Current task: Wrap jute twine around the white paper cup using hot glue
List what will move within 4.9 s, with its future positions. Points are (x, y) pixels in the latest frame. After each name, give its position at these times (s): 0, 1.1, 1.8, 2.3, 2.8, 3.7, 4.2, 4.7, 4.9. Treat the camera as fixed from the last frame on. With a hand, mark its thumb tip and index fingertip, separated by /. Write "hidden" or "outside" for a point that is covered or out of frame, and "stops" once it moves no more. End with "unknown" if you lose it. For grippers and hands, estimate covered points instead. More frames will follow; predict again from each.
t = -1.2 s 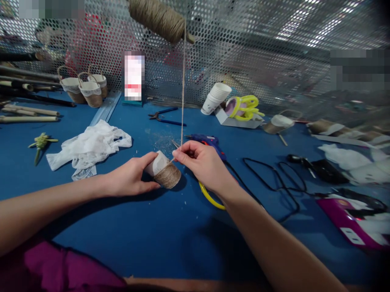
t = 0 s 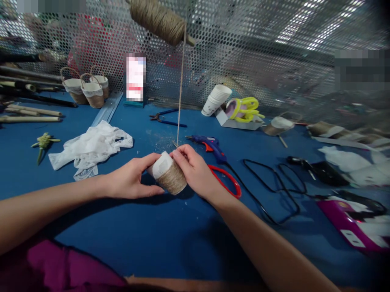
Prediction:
white paper cup wrapped in twine: (169, 174) (172, 167) (166, 171) (165, 171) (166, 172) (160, 178) (166, 178) (170, 188) (172, 206)
jute twine strand: (179, 122) (184, 120) (177, 121) (175, 122) (175, 124) (168, 127) (170, 113) (156, 126) (162, 133)
left hand: (163, 191)/(169, 165) (149, 142)/(148, 149) (155, 147)/(156, 157) (160, 162)/(155, 170) (161, 164)/(157, 172) (162, 172)/(159, 174) (163, 177)/(164, 176) (164, 185)/(165, 183) (166, 200)/(170, 197)
right hand: (173, 150)/(174, 157) (180, 148)/(182, 155) (174, 156)/(175, 161) (170, 156)/(172, 161) (168, 156)/(170, 161) (163, 164)/(164, 165) (172, 96)/(167, 102) (163, 160)/(153, 166) (167, 180)/(161, 188)

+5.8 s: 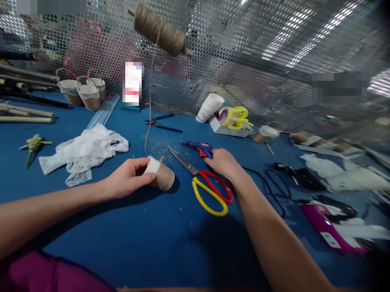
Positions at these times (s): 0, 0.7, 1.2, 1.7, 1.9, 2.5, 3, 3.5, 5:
blue hot glue gun: (203, 149) (210, 170) (207, 180) (207, 182) (208, 178) (208, 176) (207, 174) stops
left hand: (157, 175)/(160, 174) (156, 176)/(159, 175) (157, 177)/(162, 176) (156, 178)/(162, 177) (155, 178)/(162, 176) (155, 179)/(156, 181) (154, 182)/(155, 183) stops
right hand: (202, 153)/(204, 153) (196, 184)/(198, 189) (193, 190)/(203, 203) (195, 191)/(208, 207) (196, 190)/(207, 205) (197, 189)/(205, 201) (196, 186)/(217, 206) (197, 188)/(214, 208) (196, 185)/(215, 205)

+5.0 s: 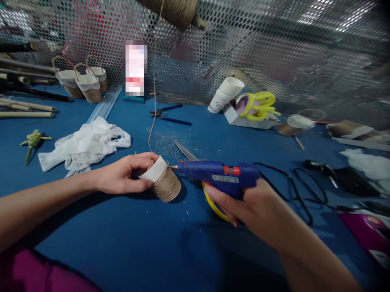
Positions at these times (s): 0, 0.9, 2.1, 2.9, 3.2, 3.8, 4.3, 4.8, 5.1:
white paper cup wrapped in twine: (163, 180) (163, 181) (162, 182) (163, 181) (167, 190) (168, 188) (168, 192) (171, 194) (172, 194)
blue hot glue gun: (219, 174) (219, 177) (227, 143) (206, 140) (210, 143) stops
jute twine strand: (152, 126) (152, 126) (152, 126) (152, 126) (155, 138) (167, 135) (164, 136) (166, 136) (163, 138)
left hand: (155, 185)/(157, 185) (153, 185)/(156, 187) (156, 185)/(160, 186) (157, 186)/(158, 186) (158, 198)/(161, 201) (160, 191)/(161, 192) (161, 189)/(165, 191) (160, 192)/(167, 196) (159, 193)/(164, 198)
right hand: (206, 187)/(230, 213) (206, 190)/(226, 211) (218, 155)/(218, 151) (197, 141)/(198, 146) (167, 150)/(157, 171) (182, 172)/(181, 166) (178, 170)/(178, 164) (176, 170)/(175, 166) (176, 168)/(173, 165)

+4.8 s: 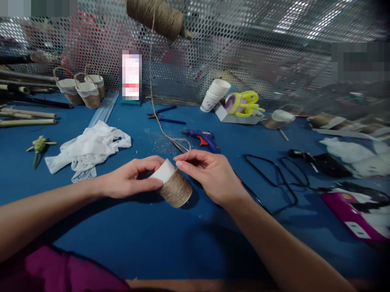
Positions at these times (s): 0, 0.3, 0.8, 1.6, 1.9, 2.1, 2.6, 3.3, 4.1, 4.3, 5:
white paper cup wrapped in twine: (172, 184) (174, 183) (172, 183) (173, 178) (167, 176) (162, 176) (164, 175) (162, 174) (166, 168) (162, 168) (165, 177)
blue hot glue gun: (204, 139) (204, 139) (204, 139) (204, 139) (204, 139) (204, 139) (204, 139) (204, 139) (205, 136) (209, 133) (210, 159)
jute twine strand: (165, 135) (162, 136) (165, 135) (162, 132) (159, 132) (152, 134) (153, 132) (151, 130) (149, 124) stops
left hand: (163, 183)/(169, 186) (163, 183)/(167, 188) (162, 184)/(166, 189) (161, 186)/(166, 185) (167, 188)/(167, 179) (171, 184)/(166, 177) (167, 185)/(166, 179) (167, 178)/(167, 178) (165, 165)/(167, 163) (160, 163)/(163, 160) (164, 178)/(167, 175)
right hand: (176, 163)/(175, 160) (175, 162)/(172, 160) (175, 162)/(172, 162) (178, 157)/(180, 163) (174, 164)/(175, 167) (169, 167)/(170, 172) (171, 165)/(173, 170) (169, 168)/(170, 170) (206, 139)/(207, 137) (206, 143)/(207, 141) (199, 174)/(207, 181)

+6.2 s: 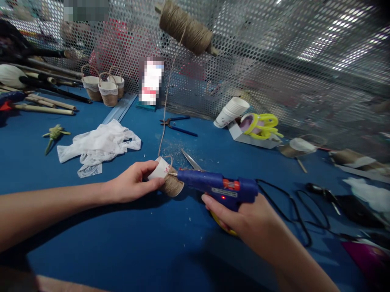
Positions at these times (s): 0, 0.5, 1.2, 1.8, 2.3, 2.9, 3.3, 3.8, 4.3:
left hand: (165, 181)/(171, 178) (166, 180)/(173, 175) (166, 181)/(172, 176) (166, 186)/(171, 176) (165, 187)/(170, 176) (164, 188)/(173, 176) stops
right hand: (204, 198)/(203, 204) (212, 206)/(204, 201) (223, 205)/(198, 202) (207, 199)/(202, 201) (210, 200)/(201, 201) (223, 197)/(203, 199) (216, 193)/(206, 197) (212, 195)/(206, 198) (207, 199)/(210, 210)

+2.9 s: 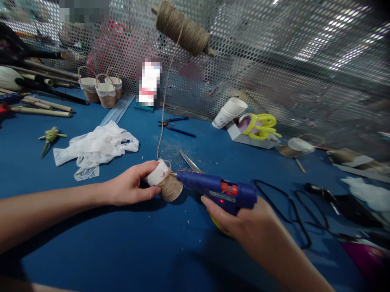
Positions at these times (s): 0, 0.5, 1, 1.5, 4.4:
right hand: (221, 199)/(201, 201) (214, 195)/(204, 199) (210, 197)/(204, 200) (205, 202)/(208, 212) (210, 204)/(199, 201)

